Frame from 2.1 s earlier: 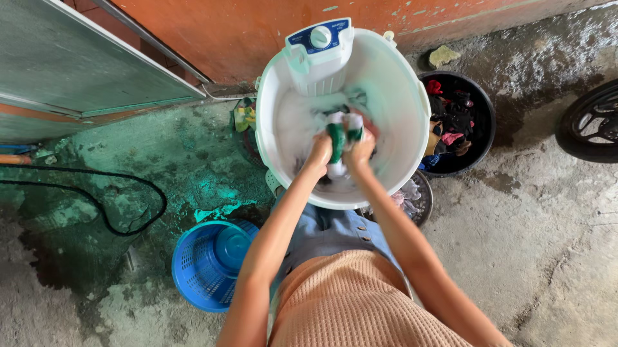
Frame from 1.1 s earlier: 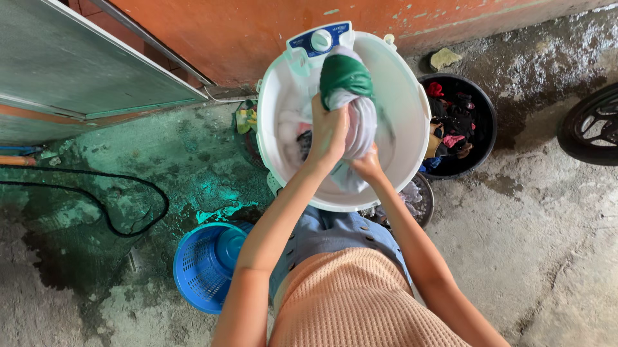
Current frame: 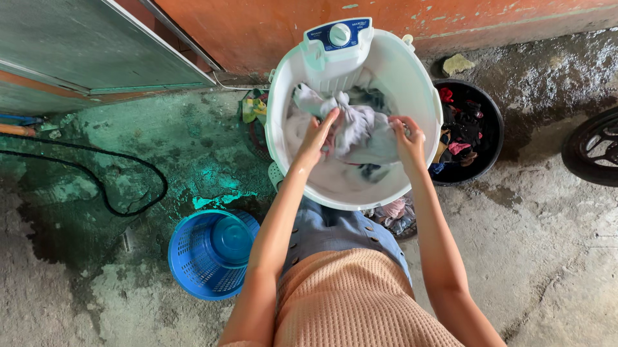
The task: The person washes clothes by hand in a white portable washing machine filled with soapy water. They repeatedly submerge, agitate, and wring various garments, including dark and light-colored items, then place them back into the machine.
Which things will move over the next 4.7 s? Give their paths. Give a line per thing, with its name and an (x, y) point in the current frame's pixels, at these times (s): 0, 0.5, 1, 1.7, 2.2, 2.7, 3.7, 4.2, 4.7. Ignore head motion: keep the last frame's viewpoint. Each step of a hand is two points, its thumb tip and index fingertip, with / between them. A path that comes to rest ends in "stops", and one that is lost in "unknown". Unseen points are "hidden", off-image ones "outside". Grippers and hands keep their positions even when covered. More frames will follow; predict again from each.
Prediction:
white garment with green and red patches: (352, 128) (373, 150) (380, 128) (356, 124) (361, 127) (365, 125) (352, 150) (342, 138) (375, 134)
left hand: (337, 113)/(334, 115) (371, 137)/(371, 134) (366, 134)/(361, 111) (331, 114)/(332, 124) (361, 156)/(361, 140) (375, 115)/(379, 120) (360, 128)/(366, 135) (354, 156)/(356, 145) (368, 121)/(372, 108)
right hand: (397, 122)/(392, 121) (375, 131)/(384, 108) (400, 113)/(382, 109) (398, 114)/(403, 116) (343, 138)/(354, 118) (373, 156)/(379, 133) (367, 115)/(371, 130) (344, 153)/(351, 144) (347, 161)/(378, 128)

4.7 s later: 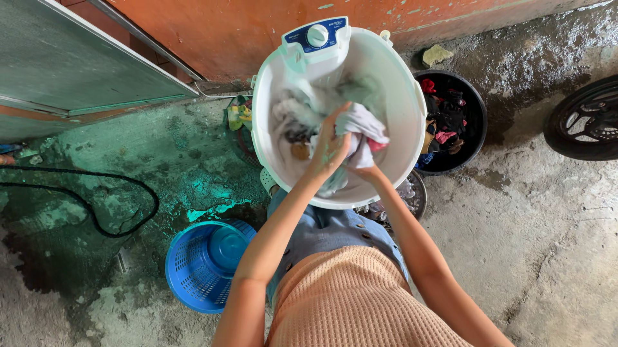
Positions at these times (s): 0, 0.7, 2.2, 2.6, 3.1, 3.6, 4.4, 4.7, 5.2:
white garment with green and red patches: (359, 133) (342, 134) (397, 99) (365, 110) (292, 134) stops
small black garment: hidden hidden hidden hidden hidden (363, 149) (368, 158) (366, 157) (348, 146)
left hand: (349, 122)/(353, 109) (329, 130)/(338, 129) (289, 170)/(287, 168) (293, 175)/(290, 173) (296, 172)/(290, 169) (296, 171)/(288, 167) (292, 159)/(288, 155) (293, 157)/(289, 154) (327, 170)/(316, 146)
right hand: (335, 161)/(363, 125) (341, 133)/(343, 129) (431, 75)/(421, 76) (381, 112)/(387, 99) (374, 169)/(373, 170) (370, 167)/(373, 171) (361, 159)/(387, 149) (355, 161)/(368, 160) (361, 155)/(358, 148)

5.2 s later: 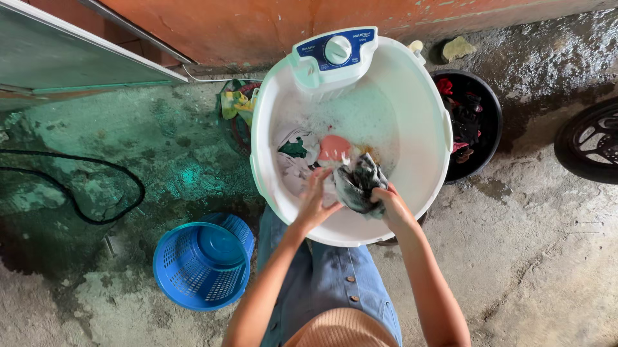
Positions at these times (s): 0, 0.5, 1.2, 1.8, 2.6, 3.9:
small black garment: (360, 183) (356, 175) (377, 158) (360, 157) (355, 151) (387, 133)
left hand: (333, 203)/(323, 177) (342, 183)/(339, 171) (332, 160)/(332, 153) (332, 172)/(328, 149) (351, 139)/(349, 154) (387, 181)/(382, 168)
right hand: (373, 195)/(370, 184) (382, 167)/(374, 173) (433, 150)/(416, 141) (389, 136)/(400, 130) (368, 134)/(364, 141) (393, 152)/(374, 150)

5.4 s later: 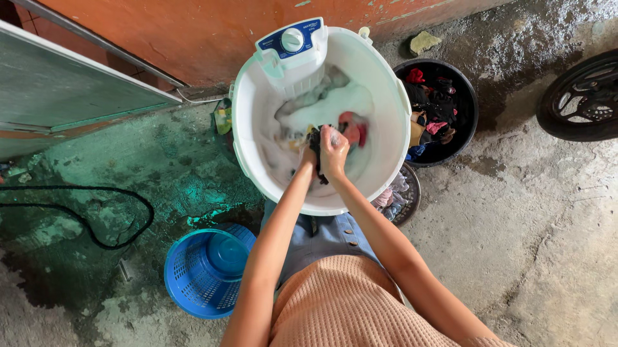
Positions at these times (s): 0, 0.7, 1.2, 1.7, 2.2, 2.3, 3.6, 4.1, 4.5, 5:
small black garment: (318, 147) (331, 157) (327, 165) (338, 153) (340, 159) (341, 158) (325, 153) (346, 147) (334, 161) (322, 174)
left hand: (315, 133)/(323, 136) (295, 147)/(294, 145) (329, 176)/(324, 152) (326, 150)/(320, 139) (332, 141)/(335, 143) (334, 140)/(336, 146) (326, 154)/(332, 157) (350, 157)/(344, 156) (336, 154)/(317, 144) (310, 153)/(318, 157)
right hand: (325, 128)/(324, 137) (352, 144)/(355, 145) (318, 167)/(319, 153) (360, 139)/(341, 138) (345, 135)/(352, 129) (350, 137)/(354, 130) (331, 146)/(333, 155) (358, 164)/(353, 160) (352, 148)/(333, 152) (322, 163)/(327, 173)

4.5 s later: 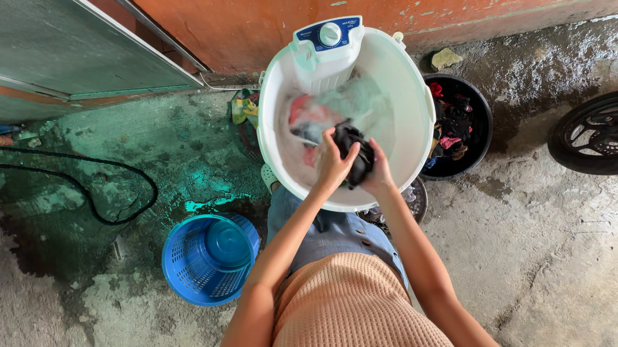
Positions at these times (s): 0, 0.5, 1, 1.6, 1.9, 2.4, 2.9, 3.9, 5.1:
small black garment: (353, 152) (336, 167) (368, 166) (335, 161) (342, 158) (344, 162) (350, 158) (359, 169) (362, 93)
coral pink garment: (303, 109) (303, 109) (303, 109) (303, 109) (303, 109) (303, 109) (303, 109) (303, 109) (309, 68)
left hand: (359, 144)/(340, 133) (326, 145)/(333, 150) (299, 157)/(297, 156) (320, 144)/(328, 150) (322, 140)/(333, 146) (332, 143)/(342, 148) (338, 142)/(338, 142) (358, 159)/(355, 150) (296, 152)/(295, 149)
right hand: (371, 143)/(351, 145) (340, 154)/(343, 166) (376, 153)/(377, 159) (333, 158)/(337, 152) (356, 141)/(355, 134) (359, 142)/(359, 141) (375, 135)/(358, 138) (370, 153)/(360, 156) (323, 139)/(320, 122)

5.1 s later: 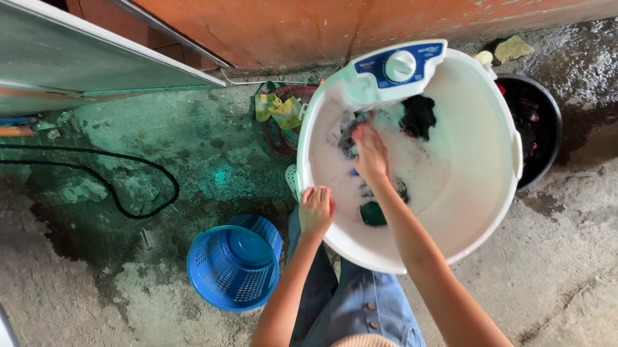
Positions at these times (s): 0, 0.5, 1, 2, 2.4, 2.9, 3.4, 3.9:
long black garment: hidden hidden hidden (375, 123) (366, 140) (370, 172) (397, 210) (394, 203)
coral pink garment: (360, 132) (362, 120) (378, 149) (373, 165) (350, 161) (379, 205) (403, 242) (431, 306)
left hand: (330, 196)/(329, 193) (326, 192)/(327, 188) (323, 195)/(324, 193) (322, 194)/(322, 191) (322, 191)/(322, 190) (320, 187)/(319, 181) (381, 195)/(380, 194) (376, 188)/(373, 198)
right hand: (358, 158)/(356, 137) (371, 155)/(369, 139) (399, 181)/(397, 170) (369, 132)/(382, 116) (364, 179)/(365, 174) (381, 226)/(391, 229) (420, 259)/(424, 262) (411, 234)/(420, 218)

